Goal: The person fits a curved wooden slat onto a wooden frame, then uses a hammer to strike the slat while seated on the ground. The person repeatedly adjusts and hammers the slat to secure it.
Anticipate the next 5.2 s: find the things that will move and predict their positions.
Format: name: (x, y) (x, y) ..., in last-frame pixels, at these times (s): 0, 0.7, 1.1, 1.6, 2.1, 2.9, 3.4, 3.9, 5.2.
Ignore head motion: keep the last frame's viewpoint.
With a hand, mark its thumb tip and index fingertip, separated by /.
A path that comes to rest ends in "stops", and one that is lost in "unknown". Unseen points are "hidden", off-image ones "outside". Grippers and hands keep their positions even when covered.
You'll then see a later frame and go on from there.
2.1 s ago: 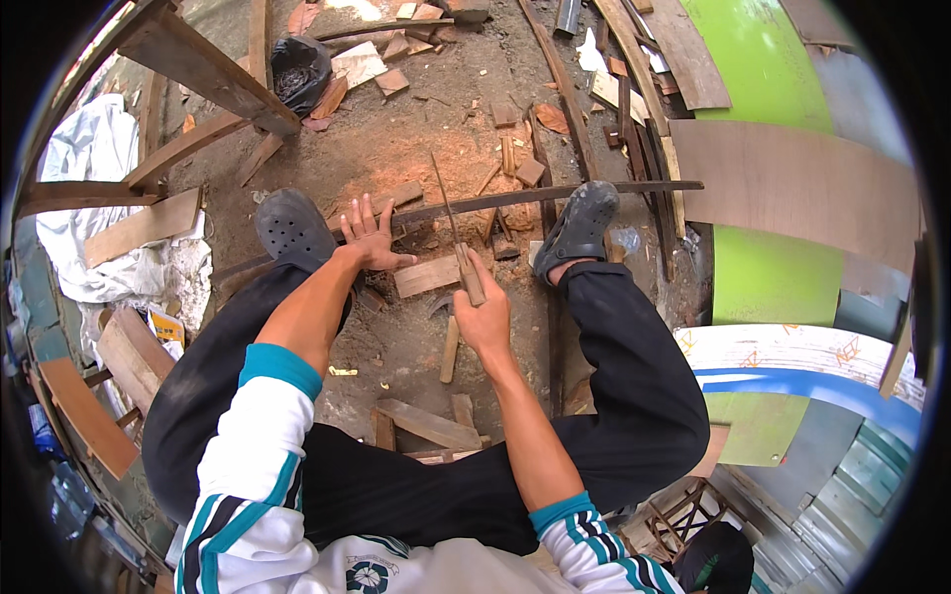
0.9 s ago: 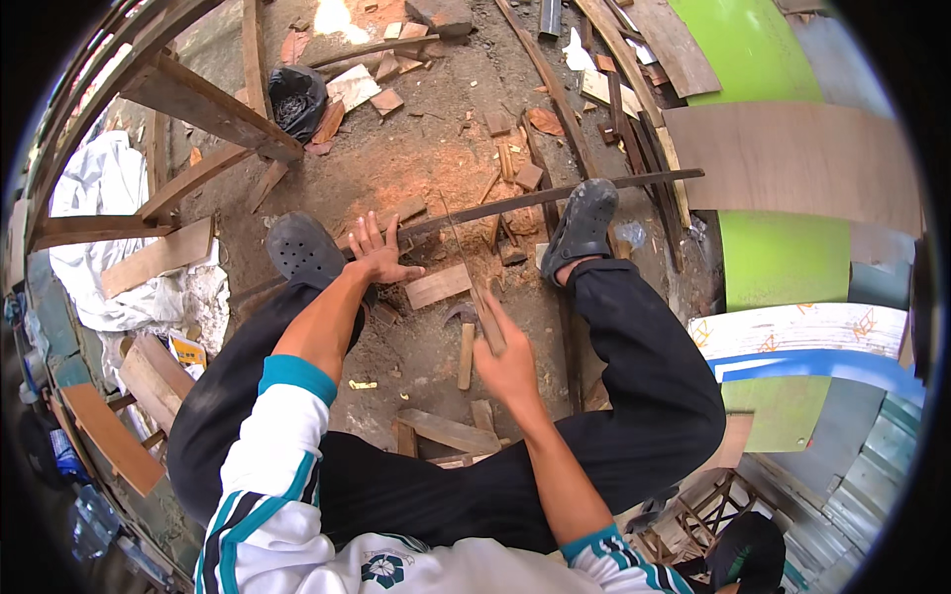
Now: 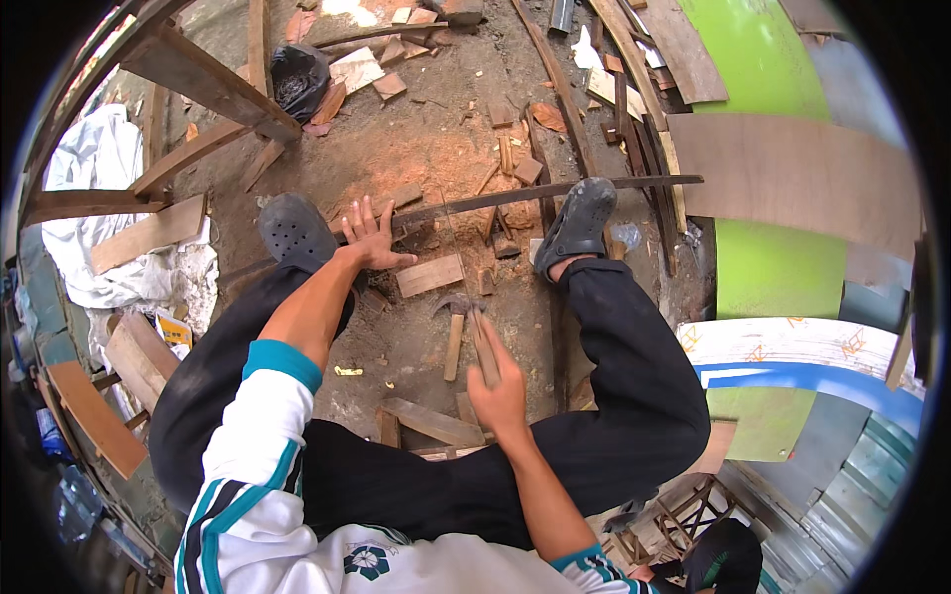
hand saw with wooden handle: (467, 290) (461, 252) (463, 251) (458, 250) (472, 279) (474, 288) (465, 247) (450, 204) (449, 216)
right hand: (477, 357)/(486, 310) (472, 319)/(482, 280) (476, 298)/(484, 281) (482, 311)/(487, 299) (486, 325)/(493, 310) (491, 339)/(496, 330) (484, 299)/(490, 283) (475, 262)/(482, 250) (461, 251)/(465, 241)

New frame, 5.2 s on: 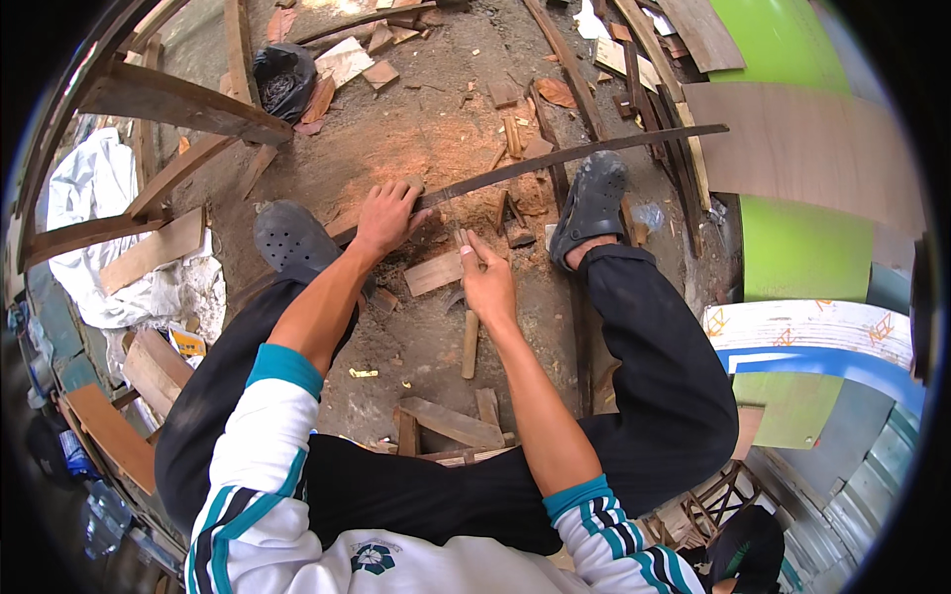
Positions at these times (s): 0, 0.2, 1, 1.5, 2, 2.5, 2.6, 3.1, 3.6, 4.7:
hand saw with wooden handle: (450, 211) (453, 217) (464, 233) (452, 205) (466, 245) (484, 278) (461, 226) (457, 221) (480, 283) (543, 311)
dark wooden slat: (343, 236) (349, 239) (349, 241) (348, 239) (348, 242) (350, 240) (351, 240) (348, 240) (350, 241) (365, 226)
right hand: (466, 248)/(471, 235) (469, 263)/(473, 252) (488, 284)/(494, 271) (482, 277)/(491, 264) (498, 314)/(503, 301) (501, 319)/(507, 303) (484, 277)/(492, 260) (484, 280)/(489, 269) (495, 328)/(501, 312) (574, 382)/(574, 360)

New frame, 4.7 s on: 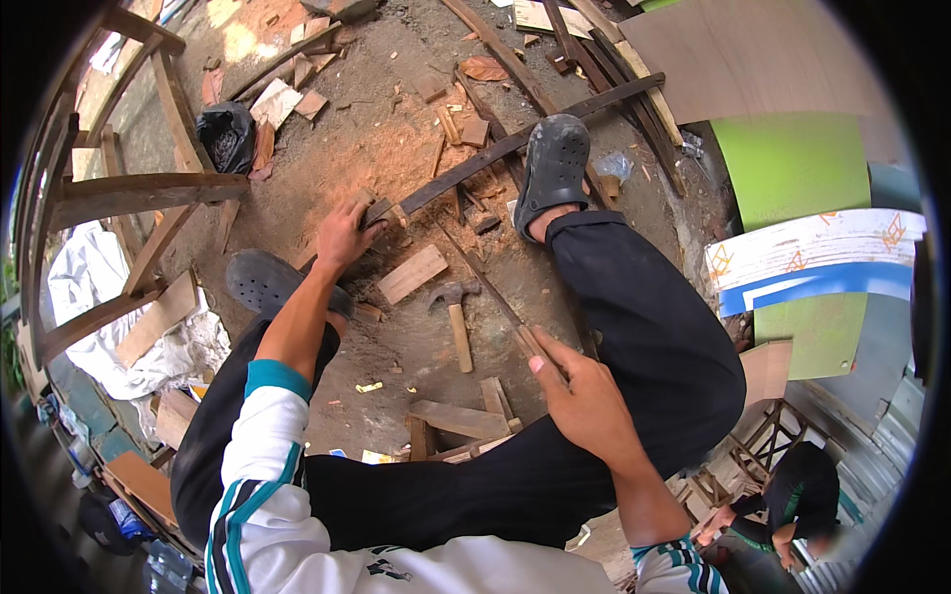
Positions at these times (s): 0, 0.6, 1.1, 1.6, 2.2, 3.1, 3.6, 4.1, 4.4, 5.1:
hand saw with wooden handle: (495, 294) (535, 274) (545, 260) (542, 261) (528, 269) (483, 336) (422, 146) (398, 132) stops
dark wooden slat: (330, 248) (337, 227) (345, 217) (350, 225) (322, 249) (287, 223) (287, 223) (287, 223) (287, 223) (270, 231)
dark wooden slat: (535, 131) (535, 131) (535, 131) (535, 131) (535, 131) (535, 131) (535, 131) (535, 131) (543, 141) (490, 225)
left hand: (383, 224)/(368, 204) (388, 205)/(382, 199) (379, 161)/(377, 178) (395, 200)/(397, 195) (342, 182)/(358, 189) (327, 303)/(339, 305) (351, 279)/(307, 270) (363, 286)/(315, 273) (275, 235)/(269, 261) (250, 232)/(264, 237)
right hand: (540, 363)/(542, 338) (579, 372)/(582, 327) (577, 364)/(586, 316) (568, 365)/(581, 318) (551, 379)/(572, 321) (520, 358)/(528, 312) (469, 173)/(456, 149) (455, 176)/(448, 151) (493, 178)/(481, 159) (474, 256)/(427, 211)

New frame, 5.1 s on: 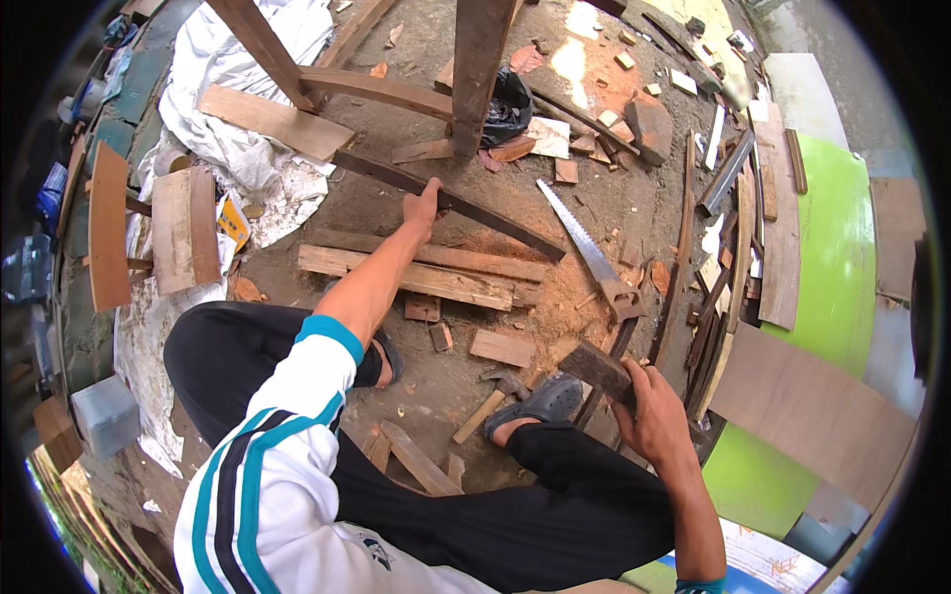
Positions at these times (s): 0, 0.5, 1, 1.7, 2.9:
dark wooden slat: (450, 200) (461, 254) (421, 325) (389, 443) (351, 341)
dark wooden slat: (621, 386) (567, 289) (472, 345) (453, 381) (372, 319)
left hand: (439, 182)/(435, 196) (476, 245)/(465, 257) (430, 333)/(453, 316) (352, 418)/(391, 337) (178, 228)/(202, 199)
right hand: (617, 400)/(629, 357) (555, 342)/(585, 272) (455, 382)/(478, 306) (454, 418)/(466, 351) (511, 377)/(529, 316)

